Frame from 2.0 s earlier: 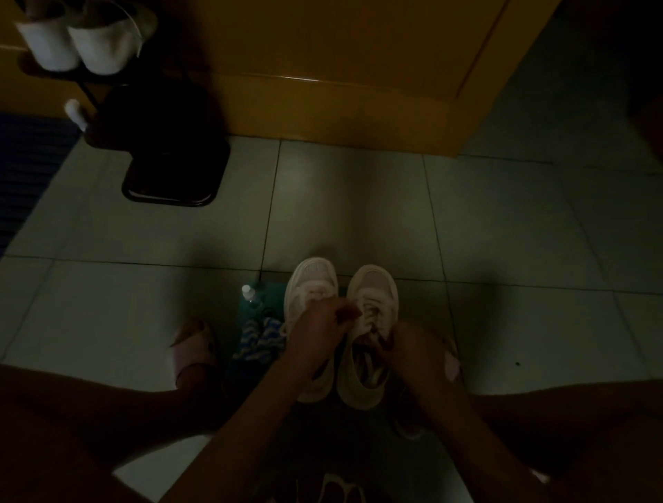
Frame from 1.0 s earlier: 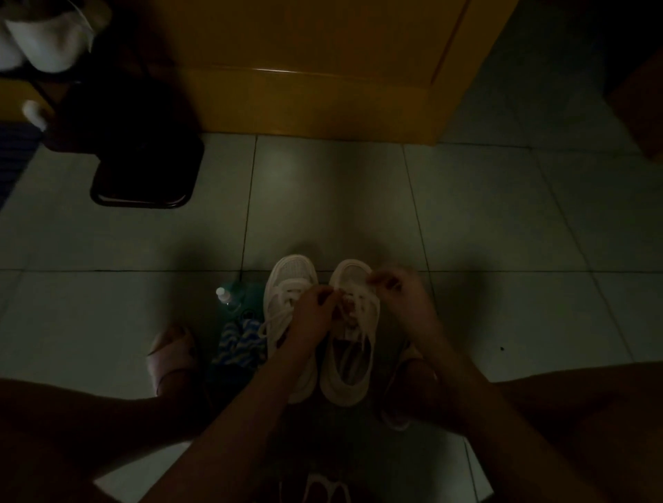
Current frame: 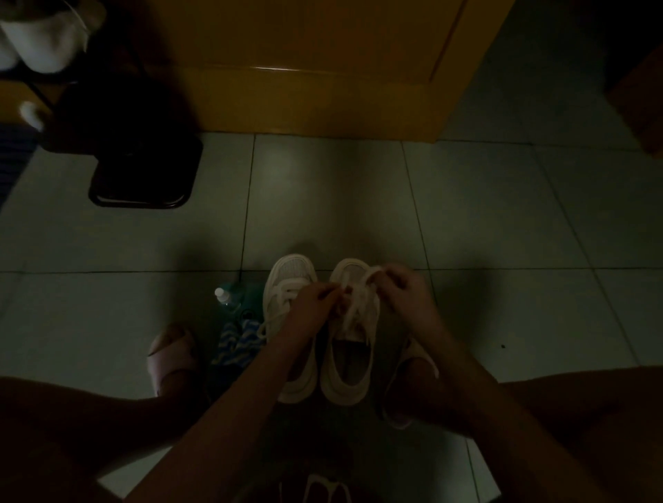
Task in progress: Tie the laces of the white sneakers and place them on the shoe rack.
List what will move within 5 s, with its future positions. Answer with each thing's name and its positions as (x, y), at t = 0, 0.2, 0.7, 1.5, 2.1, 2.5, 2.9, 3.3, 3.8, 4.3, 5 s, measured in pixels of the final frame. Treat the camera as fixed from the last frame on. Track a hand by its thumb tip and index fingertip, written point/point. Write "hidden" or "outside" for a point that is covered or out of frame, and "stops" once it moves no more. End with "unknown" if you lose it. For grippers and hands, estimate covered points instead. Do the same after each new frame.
left hand: (338, 287)/(344, 284) (360, 293)/(362, 289) (351, 285)/(353, 292) (350, 290)/(350, 279) (349, 293)/(351, 282) (324, 289)/(328, 293) (342, 303)/(343, 294) (333, 306)/(330, 303) (344, 280)/(355, 290) (359, 296)/(370, 295) (360, 291)/(362, 299)
right hand: (373, 273)/(367, 282) (369, 247)/(364, 254) (362, 290)/(366, 288) (360, 299)/(353, 282) (370, 297)/(359, 277) (393, 322)/(394, 321) (368, 315)/(372, 306) (389, 326)/(391, 328) (358, 298)/(361, 297) (362, 288)/(365, 292) (361, 298)/(362, 290)

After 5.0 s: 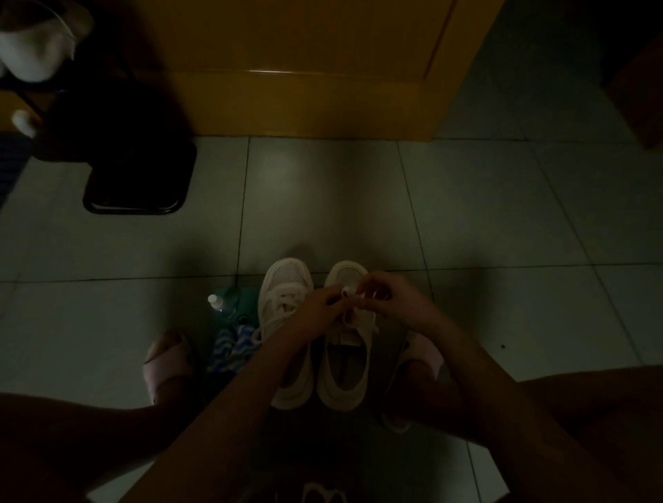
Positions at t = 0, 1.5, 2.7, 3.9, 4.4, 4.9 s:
white lace-up sneaker: (285, 330) (285, 330) (285, 330) (288, 333) (286, 333) (284, 298)
white lace-up sneaker: (346, 337) (346, 336) (345, 335) (344, 335) (343, 335) (345, 301)
left hand: (354, 295)/(357, 302) (350, 306)/(353, 297) (316, 295)/(316, 303) (325, 312)/(277, 287) (309, 313)/(266, 292) (305, 285)/(265, 258)
right hand: (355, 301)/(356, 294) (357, 311)/(348, 299) (368, 326)/(368, 326) (314, 310)/(360, 300) (321, 310)/(370, 296) (335, 288)/(363, 270)

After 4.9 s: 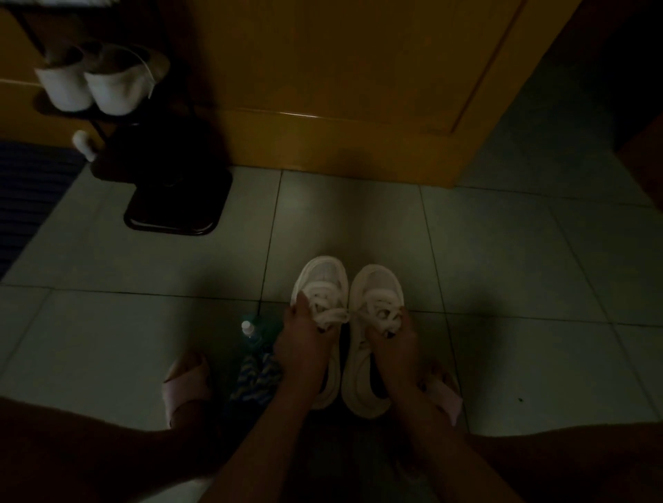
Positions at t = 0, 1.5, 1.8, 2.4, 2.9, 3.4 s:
white lace-up sneaker: (317, 331) (113, 177) (116, 175) (103, 169) (107, 162) (112, 153)
white lace-up sneaker: (372, 338) (164, 177) (159, 172) (151, 168) (152, 160) (154, 154)
left hand: (337, 319)/(299, 289) (114, 152)/(93, 149) (116, 149)/(99, 151) (130, 192)/(86, 161) (126, 173)/(89, 149) (125, 156)/(94, 135)
right hand: (364, 325)/(390, 309) (145, 153)/(178, 137) (126, 140)/(169, 136) (126, 188)/(166, 141) (135, 172)/(169, 137) (134, 161)/(168, 130)

